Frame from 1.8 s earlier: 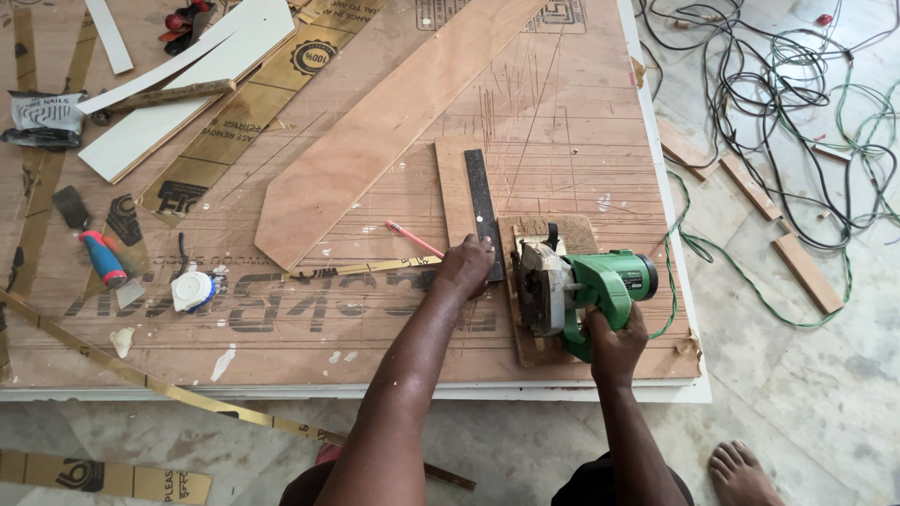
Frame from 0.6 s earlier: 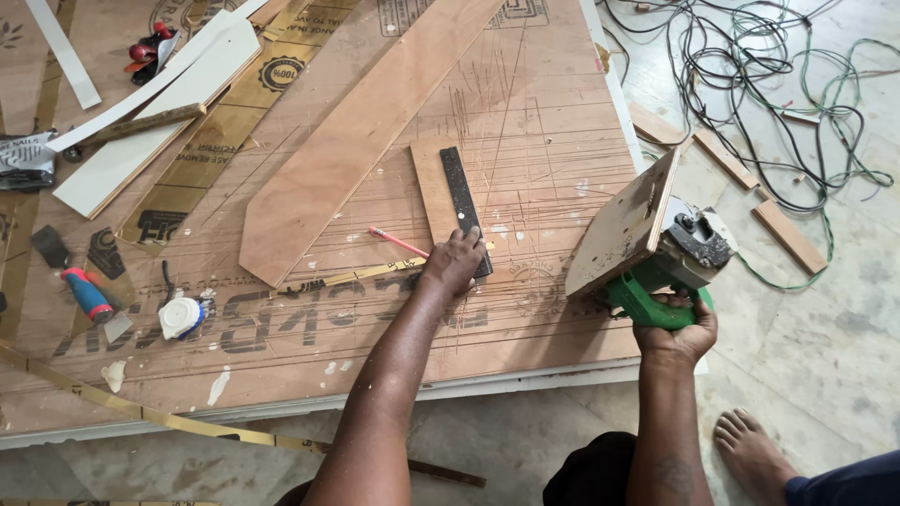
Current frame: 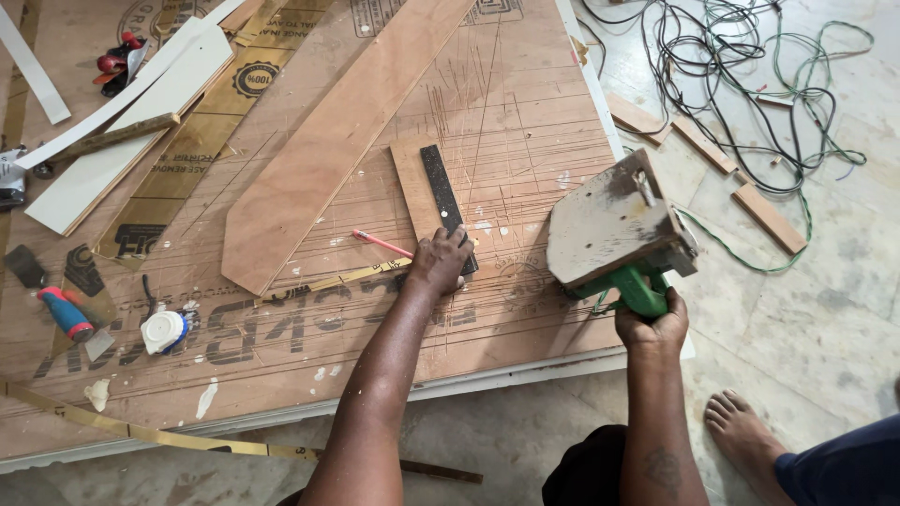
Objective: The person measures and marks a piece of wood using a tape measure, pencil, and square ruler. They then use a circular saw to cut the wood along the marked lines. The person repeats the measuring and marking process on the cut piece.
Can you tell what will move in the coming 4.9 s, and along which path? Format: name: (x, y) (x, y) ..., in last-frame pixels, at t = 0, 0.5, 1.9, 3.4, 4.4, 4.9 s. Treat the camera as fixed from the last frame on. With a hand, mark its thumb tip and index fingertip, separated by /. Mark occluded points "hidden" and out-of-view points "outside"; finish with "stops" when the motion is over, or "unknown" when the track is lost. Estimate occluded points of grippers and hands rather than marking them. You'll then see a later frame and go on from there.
left hand: (451, 268)/(467, 245) (456, 283)/(464, 240) (415, 273)/(433, 255) (425, 250)/(436, 250) (427, 249)/(435, 252) (441, 260)/(449, 253)
right hand: (672, 289)/(661, 277) (635, 291)/(628, 279) (473, 261)/(477, 261) (465, 262)/(467, 262) (462, 264)/(467, 275) (462, 261)/(467, 270)

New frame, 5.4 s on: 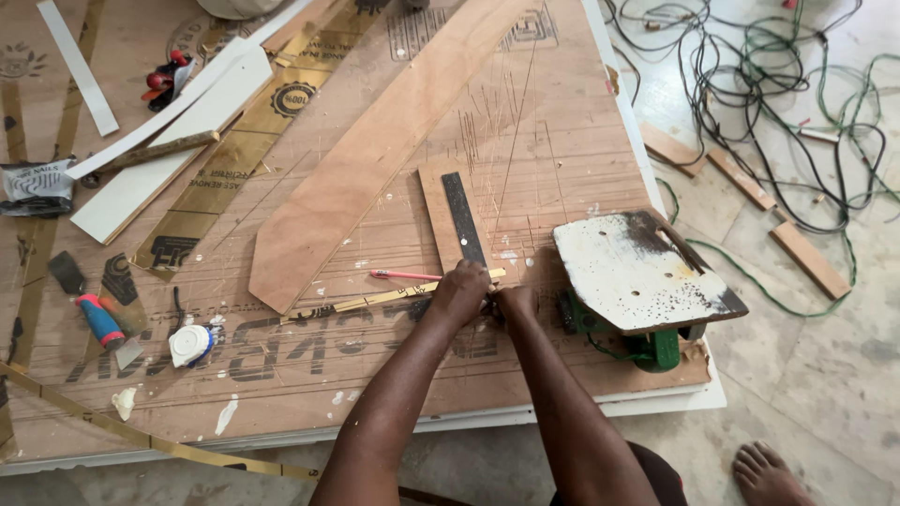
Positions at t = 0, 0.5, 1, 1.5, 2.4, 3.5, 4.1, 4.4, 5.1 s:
green circular saw: (643, 288) (643, 288) (643, 288) (643, 288) (643, 288) (643, 288) (652, 291) (640, 279) (584, 339)
left hand: (476, 289)/(479, 281) (479, 298)/(482, 284) (479, 296)/(490, 266) (478, 280)/(495, 266) (484, 280)/(497, 269) (484, 282)/(489, 269) (490, 302)/(488, 281) (486, 303)/(488, 276) (473, 293)/(471, 279)
right hand: (493, 292)/(492, 298) (493, 290)/(496, 300) (494, 286)/(494, 295) (494, 289)/(497, 296) (495, 282)/(496, 289) (497, 286)/(498, 296) (667, 337)/(653, 330) (675, 324)/(673, 319) (603, 348)/(608, 334)

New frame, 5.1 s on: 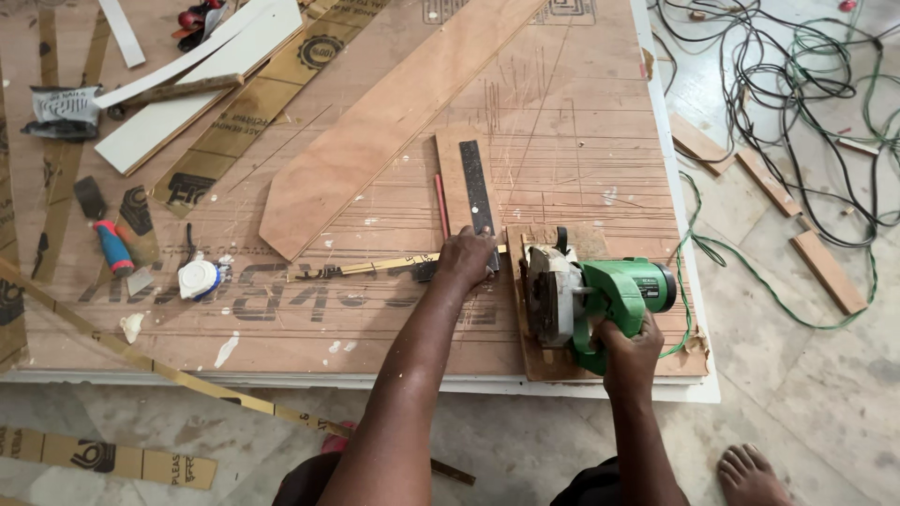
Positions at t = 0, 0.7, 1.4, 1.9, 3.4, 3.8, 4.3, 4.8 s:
green circular saw: (585, 299) (562, 293) (561, 285) (559, 277) (553, 272) (551, 270) (547, 268) (547, 262)
left hand: (478, 264)/(479, 249) (475, 255)/(483, 243) (482, 246)/(480, 244) (478, 247)/(477, 246) (481, 249)/(482, 246) (484, 247)/(482, 250) (480, 251)/(482, 245) (475, 253)/(484, 252)
right hand: (601, 321)/(608, 308) (582, 320)/(589, 312) (573, 304)/(581, 298) (570, 293)/(579, 289) (570, 286)/(577, 283) (567, 283)/(576, 280) (566, 280)/(574, 279) (565, 275)/(573, 273)

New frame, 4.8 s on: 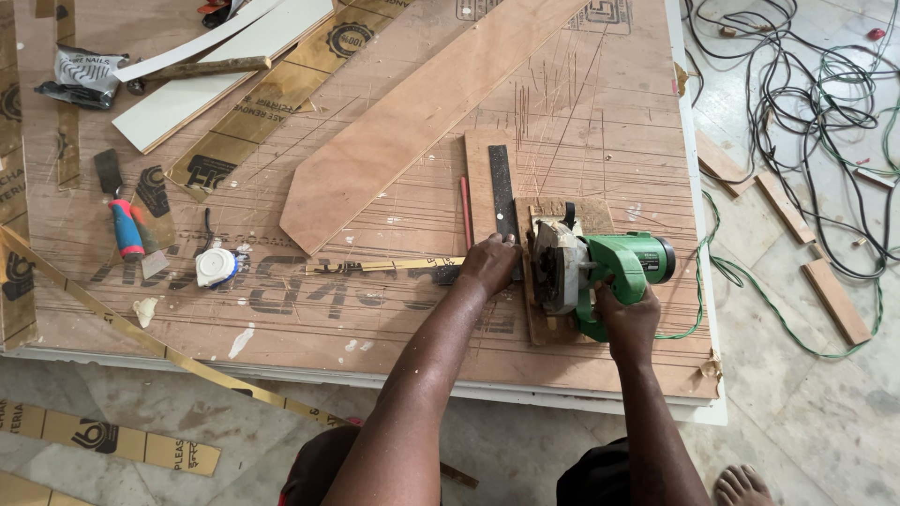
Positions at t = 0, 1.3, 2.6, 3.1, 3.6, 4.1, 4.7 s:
green circular saw: (591, 271) (653, 259) (676, 280) (677, 289) stops
black try square: (503, 207) (511, 208) (523, 216) (489, 175) (334, 134) (268, 174) (296, 175)
short narrow gold laminate strip: (405, 263) (414, 266) (429, 263) (456, 243) (418, 250) (533, 130) (524, 189)
left hand: (498, 254)/(507, 254) (502, 258)/(517, 242) (509, 273)/(514, 262) (453, 202)/(448, 192) (262, 168)/(268, 164) (240, 206)/(237, 207) (416, 196)/(421, 218)
right hand: (598, 284)/(606, 283) (693, 278)/(692, 275) (672, 324)/(661, 308) (548, 325)/(541, 325) (479, 244)/(474, 232) (508, 228)/(504, 228) (509, 203)/(494, 194)

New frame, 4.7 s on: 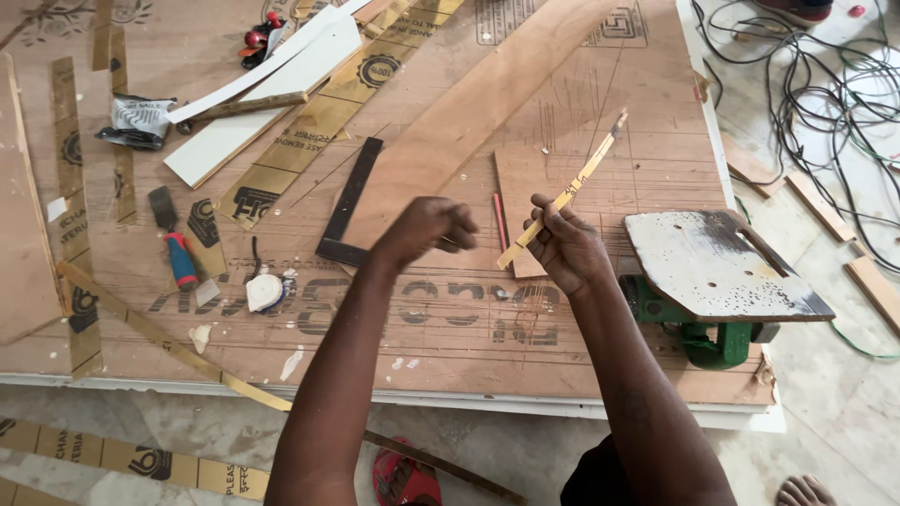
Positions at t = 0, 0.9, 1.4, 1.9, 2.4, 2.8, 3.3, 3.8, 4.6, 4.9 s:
red pencil: (501, 225) (501, 225) (505, 224) (491, 240) (541, 263) (536, 267) (538, 269) (530, 265) (505, 288) (512, 299)
short narrow gold laminate strip: (570, 190) (589, 155) (510, 127) (540, 127) (520, 182) (538, 171) (536, 181) (535, 180) (513, 205) (523, 212)
small rectangular plywood piece: (525, 201) (525, 201) (525, 201) (525, 201) (525, 201) (525, 201) (525, 201) (525, 201) (501, 236) (504, 239)
left hand: (464, 205)/(468, 226) (472, 228)/(480, 234) (446, 201)/(454, 203) (457, 223)/(463, 223) (494, 239)/(494, 237) (507, 243)/(512, 235) (510, 256)/(508, 249) (510, 257)/(510, 253) (441, 253)/(436, 255) (497, 260)/(474, 255)
right hand: (552, 206)/(536, 199) (547, 183)/(535, 173) (499, 238)/(509, 234) (503, 281)/(505, 252) (556, 248)/(560, 236) (534, 271)/(546, 243) (541, 263)/(548, 248) (527, 267)/(542, 248) (492, 300)/(512, 278) (505, 299)/(514, 289)

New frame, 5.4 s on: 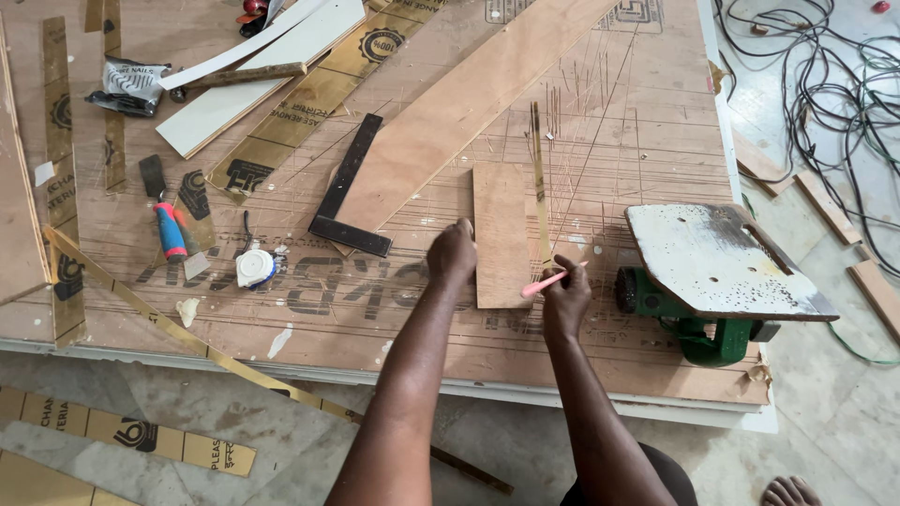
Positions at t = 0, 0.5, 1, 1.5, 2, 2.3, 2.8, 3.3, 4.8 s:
red pencil: (553, 280) (543, 261) (510, 242) (450, 278) (478, 279) (476, 285) (477, 285) (480, 282) (472, 255)
short narrow gold laminate strip: (541, 190) (446, 207) (410, 218) (394, 227) (386, 225) (385, 229) (383, 175) (407, 156) (394, 165)
small rectangular plywood piece: (502, 235) (506, 235) (497, 227) (455, 239) (478, 241) (478, 244) (477, 242) (483, 240) (480, 211)
white and blue tape measure: (255, 267) (255, 267) (255, 267) (255, 267) (255, 267) (255, 267) (255, 267) (255, 267) (324, 217)
left hand: (469, 228)/(469, 241) (435, 185)/(414, 182) (401, 227)/(405, 213) (391, 253)/(393, 239) (323, 248)/(313, 240) (357, 289)/(342, 285) (349, 221)/(342, 210) (356, 193)/(357, 169) (355, 220)/(333, 203)
right hand: (550, 275)/(555, 259) (536, 247)/(531, 242) (489, 256)/(523, 218) (433, 298)/(463, 248) (454, 301)/(492, 254) (451, 304)/(489, 259) (452, 304)/(488, 260) (452, 304)/(487, 262) (458, 287)/(475, 240)

